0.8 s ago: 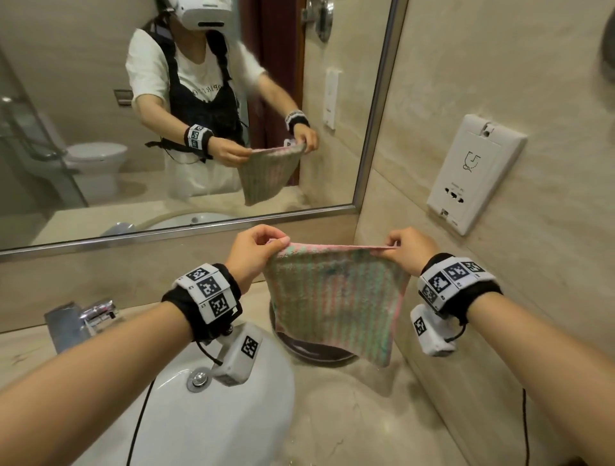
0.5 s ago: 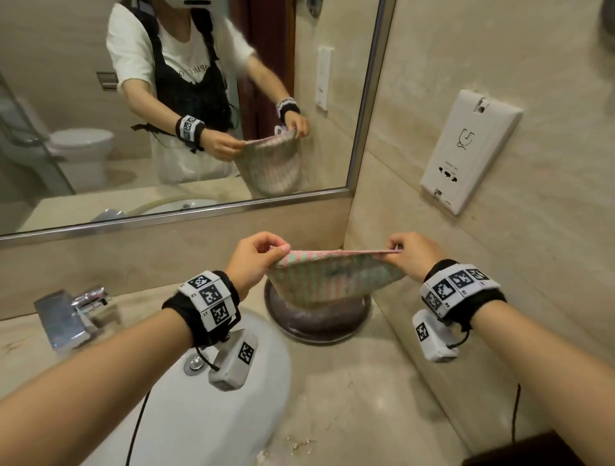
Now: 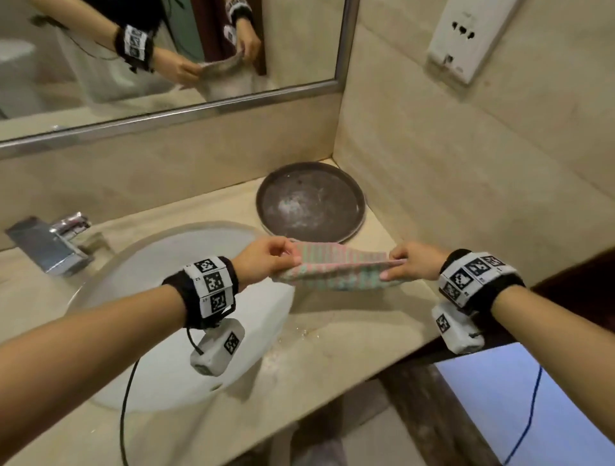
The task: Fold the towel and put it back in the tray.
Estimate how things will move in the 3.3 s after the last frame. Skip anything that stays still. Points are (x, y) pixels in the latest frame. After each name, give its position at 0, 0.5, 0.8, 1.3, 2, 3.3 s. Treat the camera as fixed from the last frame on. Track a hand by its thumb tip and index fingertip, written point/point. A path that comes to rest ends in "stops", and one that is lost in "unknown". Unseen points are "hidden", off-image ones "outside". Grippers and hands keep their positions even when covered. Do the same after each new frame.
pink and green striped towel: (338, 266) (342, 282) (343, 281) (335, 277) (319, 275) (303, 256)
left hand: (300, 261)/(298, 261) (289, 258)/(292, 253) (292, 248)/(290, 245) (398, 305)/(393, 290) (311, 292)/(309, 287) (285, 254)/(288, 252)
right hand: (379, 279)/(403, 274) (378, 265)/(379, 265) (376, 263)/(377, 255) (387, 256)/(385, 255) (323, 248)/(328, 242) (317, 237)/(321, 245)

